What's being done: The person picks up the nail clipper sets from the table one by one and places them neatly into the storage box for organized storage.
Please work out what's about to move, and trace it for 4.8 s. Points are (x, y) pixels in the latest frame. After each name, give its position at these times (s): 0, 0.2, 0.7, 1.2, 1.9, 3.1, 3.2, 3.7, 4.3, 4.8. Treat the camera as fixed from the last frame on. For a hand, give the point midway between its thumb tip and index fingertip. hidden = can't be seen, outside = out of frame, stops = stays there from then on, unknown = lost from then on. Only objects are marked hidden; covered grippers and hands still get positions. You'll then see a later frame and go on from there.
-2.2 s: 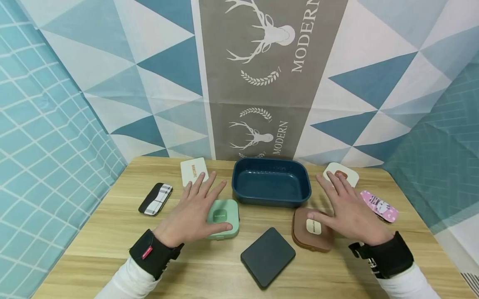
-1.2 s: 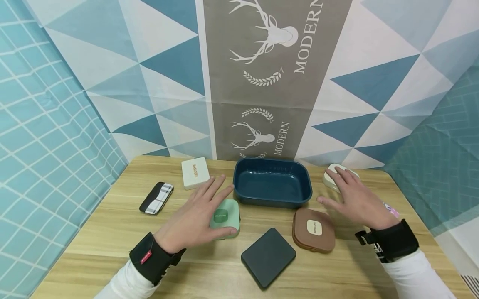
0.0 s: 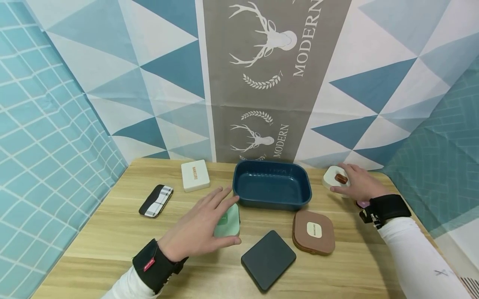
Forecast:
white rounded case with orange label: (340, 179) (340, 179) (340, 179) (340, 179) (339, 179) (339, 176) (337, 175) (329, 169) (313, 167) (300, 170)
right hand: (333, 177) (332, 176) (332, 178) (333, 181) (332, 184) (332, 181) (332, 178) (323, 171) (308, 170) (294, 173)

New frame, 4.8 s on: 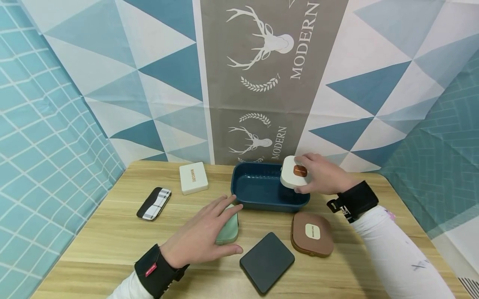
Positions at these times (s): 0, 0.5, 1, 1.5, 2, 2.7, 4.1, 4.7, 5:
white rounded case with orange label: (298, 172) (289, 178) (286, 180) (284, 182) (282, 185) stops
right hand: (292, 174) (283, 180) (279, 183) (278, 185) (275, 188) stops

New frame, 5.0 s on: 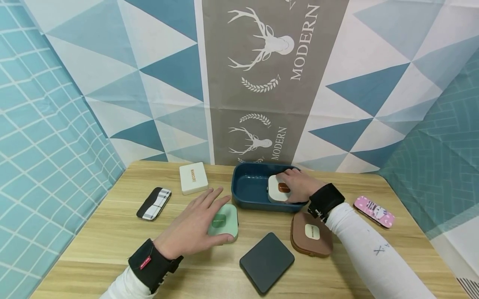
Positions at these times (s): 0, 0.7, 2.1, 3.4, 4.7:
left hand: (227, 218) (227, 218) (222, 207) (198, 182) (194, 177)
right hand: (276, 191) (277, 182) (291, 198) (296, 220) (295, 227)

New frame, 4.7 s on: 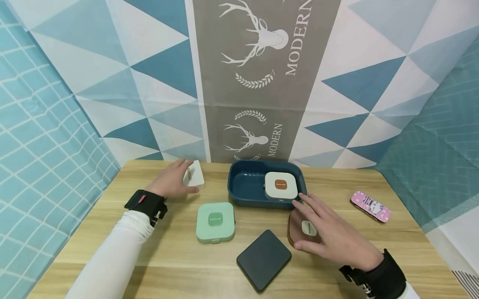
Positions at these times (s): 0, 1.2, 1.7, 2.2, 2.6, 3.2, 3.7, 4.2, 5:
white square case with gold lettering: (190, 176) (190, 176) (190, 175) (190, 176) (190, 174) (193, 172) (200, 169) (208, 167) (232, 168)
left hand: (190, 175) (190, 175) (191, 175) (190, 176) (191, 174) (196, 172) (202, 168) (212, 166) (235, 169)

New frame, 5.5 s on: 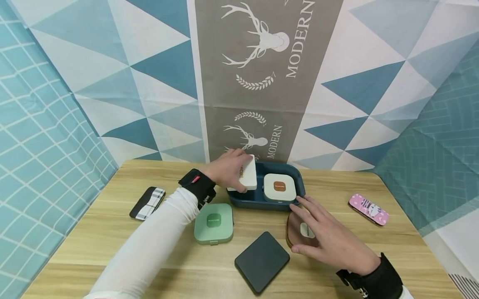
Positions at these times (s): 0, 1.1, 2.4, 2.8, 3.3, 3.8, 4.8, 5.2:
white square case with gold lettering: (242, 173) (249, 181) (249, 186) stops
left hand: (245, 174) (251, 182) (253, 187) (252, 186) (252, 187) (252, 188) (253, 186) (256, 182)

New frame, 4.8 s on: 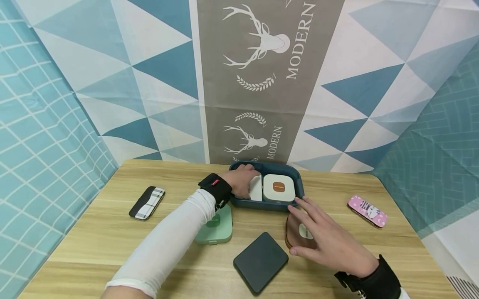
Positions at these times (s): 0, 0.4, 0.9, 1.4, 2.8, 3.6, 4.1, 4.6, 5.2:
left hand: (252, 186) (255, 182) (257, 176) (257, 172) (241, 179) (228, 202) (224, 210) (223, 216) (219, 221)

